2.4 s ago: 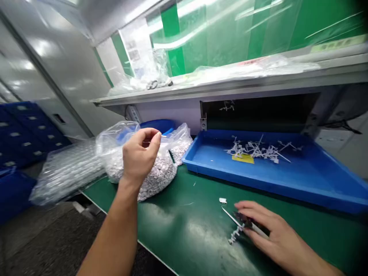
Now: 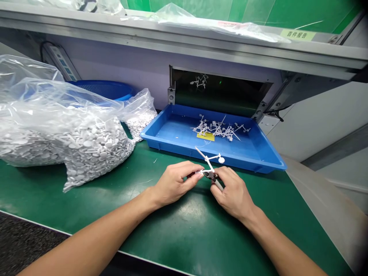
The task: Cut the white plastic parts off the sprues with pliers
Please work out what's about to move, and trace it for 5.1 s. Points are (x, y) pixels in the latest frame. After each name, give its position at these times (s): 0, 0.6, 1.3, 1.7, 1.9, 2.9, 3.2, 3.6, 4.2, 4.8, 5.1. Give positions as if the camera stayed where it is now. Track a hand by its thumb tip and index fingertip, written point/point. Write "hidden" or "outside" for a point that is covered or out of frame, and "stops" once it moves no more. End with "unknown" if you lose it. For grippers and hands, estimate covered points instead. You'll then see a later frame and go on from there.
small cutting pliers: (213, 177) (213, 178) (228, 173) (226, 163) (233, 160) (218, 170) (217, 171) (217, 173) (219, 172) (158, 164) (184, 144)
white plastic sprue: (208, 160) (209, 161) (207, 163) (212, 165) (211, 163) (206, 150) (206, 150) (199, 156) (169, 164) (157, 175) (164, 157)
left hand: (201, 176)/(207, 172) (201, 176)/(207, 171) (192, 182)/(191, 182) (210, 161)/(210, 157) (210, 158)/(211, 158) (204, 162)/(204, 160) (206, 163)/(204, 162) (207, 165)/(204, 164) (212, 163)/(210, 161) (103, 112)/(103, 108) (113, 76)/(110, 72)
right hand: (217, 184)/(210, 177) (216, 184)/(210, 178) (229, 182)/(225, 184) (225, 167)/(219, 164) (230, 164)/(225, 160) (219, 175)/(213, 167) (218, 175)/(213, 168) (219, 177)/(213, 175) (213, 178)/(212, 159) (161, 168)/(155, 165) (172, 146)/(173, 147)

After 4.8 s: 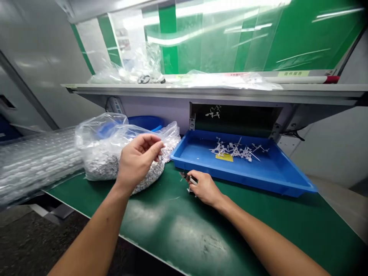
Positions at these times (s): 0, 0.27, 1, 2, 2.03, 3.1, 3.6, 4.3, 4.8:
small cutting pliers: (188, 179) (210, 163) (317, 172) (249, 190) (247, 189) (238, 189) (237, 192) (248, 182) (250, 179)
white plastic sprue: (189, 188) (196, 172) hidden hidden hidden hidden hidden hidden hidden
white plastic sprue: hidden hidden hidden (220, 161) (221, 164) (231, 174) (229, 175) (225, 182) (233, 174)
left hand: (165, 144)/(163, 141) (161, 118)/(160, 116) unknown
right hand: (191, 183)/(186, 180) (202, 164)/(201, 165) (315, 177)/(314, 167) (252, 195)/(243, 186) (249, 195)/(241, 187) (240, 194)/(234, 188) (240, 197)/(234, 194) (245, 186)/(240, 180) (247, 185)/(244, 183)

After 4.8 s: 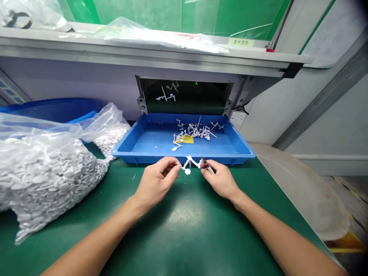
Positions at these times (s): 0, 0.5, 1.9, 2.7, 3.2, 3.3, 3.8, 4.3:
small cutting pliers: (205, 164) (196, 175) (196, 182) (203, 169) (210, 164) (209, 164) (206, 170) (201, 176)
white plastic sprue: (190, 163) (190, 161) (181, 189) (193, 179) (197, 171) (196, 171) (186, 162) (189, 162)
left hand: (182, 168)/(181, 169) (184, 168)/(182, 168) outside (195, 174)/(198, 176) (201, 186)/(200, 182) (201, 186)/(200, 183) (191, 174)/(191, 171) (193, 177)/(195, 172)
right hand: (203, 171)/(201, 170) (199, 181)/(192, 174) (194, 188)/(192, 182) (200, 175)/(195, 170) (202, 172)/(199, 165) (201, 173)/(198, 167) (206, 174)/(203, 174) (205, 181)/(201, 179)

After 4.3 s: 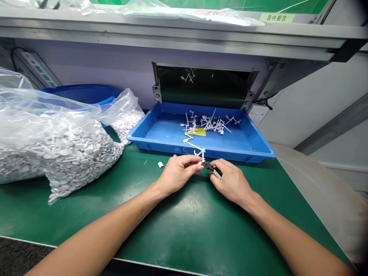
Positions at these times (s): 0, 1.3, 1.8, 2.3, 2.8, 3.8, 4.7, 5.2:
small cutting pliers: (211, 168) (235, 160) (281, 138) (227, 155) (212, 169) (214, 168) (219, 166) (219, 158)
white plastic sprue: (200, 153) (224, 156) hidden hidden hidden hidden hidden hidden
white plastic sprue: hidden hidden (188, 127) (218, 144) (201, 153) (209, 152) (192, 162) (211, 162)
left hand: (203, 167)/(205, 163) (106, 75)/(103, 71) (188, 128)/(186, 127) (213, 148)/(212, 143) (198, 167)/(203, 168) (201, 167)/(207, 164) (179, 169)/(177, 166) (204, 164)/(201, 167)
right hand: (215, 174)/(211, 171) (231, 160)/(227, 151) (279, 145)/(280, 133) (221, 164)/(212, 157) (209, 175)/(202, 164) (218, 173)/(212, 167) (222, 172)/(220, 173) (213, 168)/(209, 156)

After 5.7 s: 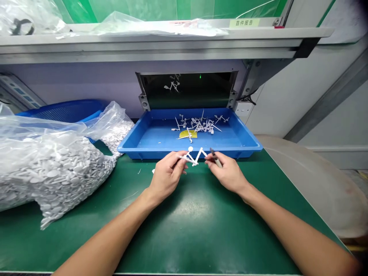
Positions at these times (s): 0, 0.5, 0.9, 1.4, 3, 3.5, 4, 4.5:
small cutting pliers: (214, 157) (204, 166) (205, 167) (205, 167) hidden (214, 173) (212, 175) (205, 196)
white plastic sprue: (194, 157) (199, 170) (199, 172) (199, 173) hidden outside (184, 252) (191, 214)
left hand: (187, 160)/(191, 155) (191, 166)/(197, 160) (192, 168)/(199, 161) (193, 169)/(200, 162) outside outside unknown
right hand: (209, 165)/(205, 159) (209, 173)/(203, 167) (208, 173)/(202, 168) (208, 173)/(204, 170) unknown

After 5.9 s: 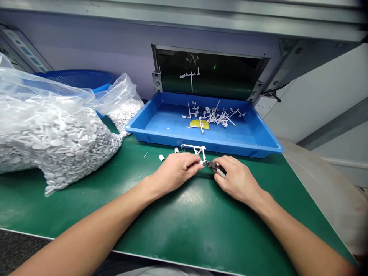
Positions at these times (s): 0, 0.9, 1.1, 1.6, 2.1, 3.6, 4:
small cutting pliers: (214, 167) (202, 172) (190, 165) (304, 120) (233, 145) (213, 161) (212, 163)
white plastic sprue: (198, 151) (191, 159) (179, 162) (316, 111) hidden hidden hidden
white plastic sprue: hidden hidden hidden hidden (192, 101) (199, 139) (205, 146)
left hand: (201, 166)/(201, 165) (98, 57)/(96, 59) (80, 59)/(73, 54) (160, 84)/(154, 80) unknown
right hand: (218, 173)/(214, 168) (205, 175)/(193, 164) (196, 172)/(185, 160) (290, 128)/(298, 116) (241, 147)/(234, 135) (217, 165)/(212, 161) (217, 169)/(212, 163)

